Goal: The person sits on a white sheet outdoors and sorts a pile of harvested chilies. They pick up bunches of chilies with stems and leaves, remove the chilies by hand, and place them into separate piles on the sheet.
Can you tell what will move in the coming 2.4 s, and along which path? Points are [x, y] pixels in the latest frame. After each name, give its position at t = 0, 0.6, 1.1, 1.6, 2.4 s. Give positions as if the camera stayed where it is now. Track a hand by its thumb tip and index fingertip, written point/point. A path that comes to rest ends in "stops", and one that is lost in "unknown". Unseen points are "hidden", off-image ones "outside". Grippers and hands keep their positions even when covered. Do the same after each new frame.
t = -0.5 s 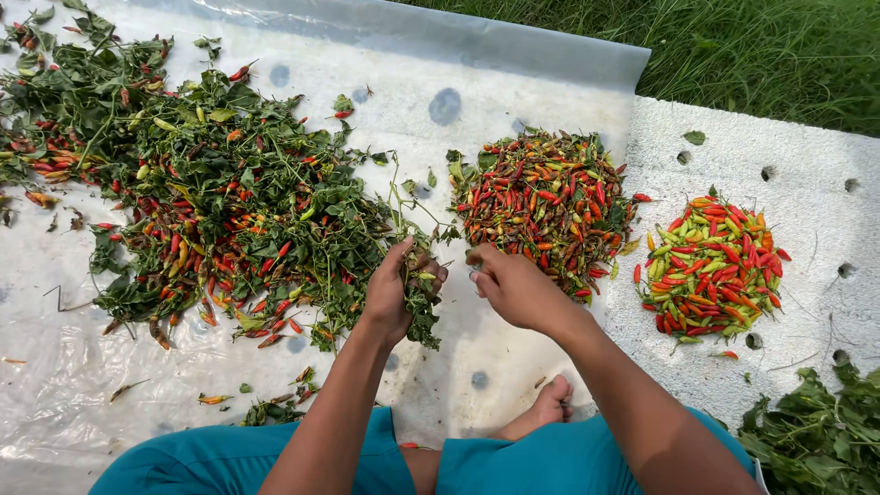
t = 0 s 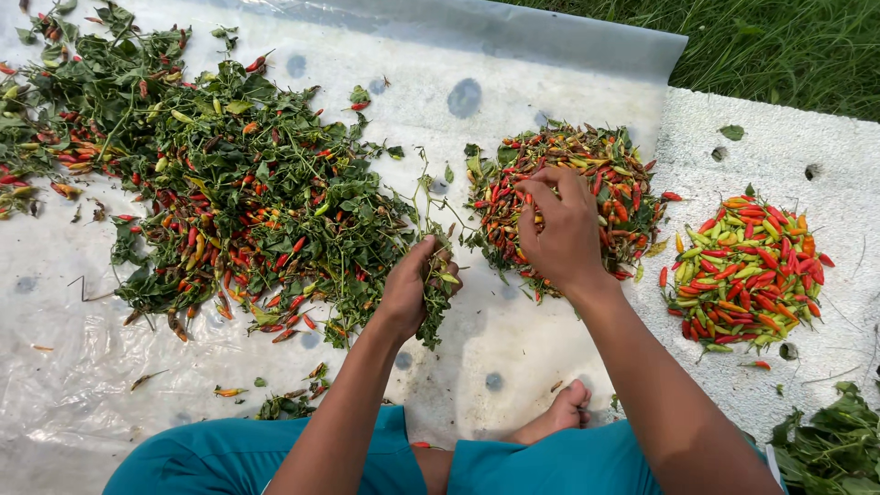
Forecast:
bunch of leafy chili stems: [436, 285] [444, 273] [468, 281] [600, 271] [492, 278]
left hand: [429, 234]/[431, 258] [436, 243]/[451, 265] [475, 265]/[472, 293] [599, 263]/[590, 298] [496, 281]/[482, 292]
right hand: [532, 211]/[517, 192] [462, 272]/[460, 269] [487, 283]/[477, 281] [722, 243]/[706, 235] [556, 272]/[566, 237]

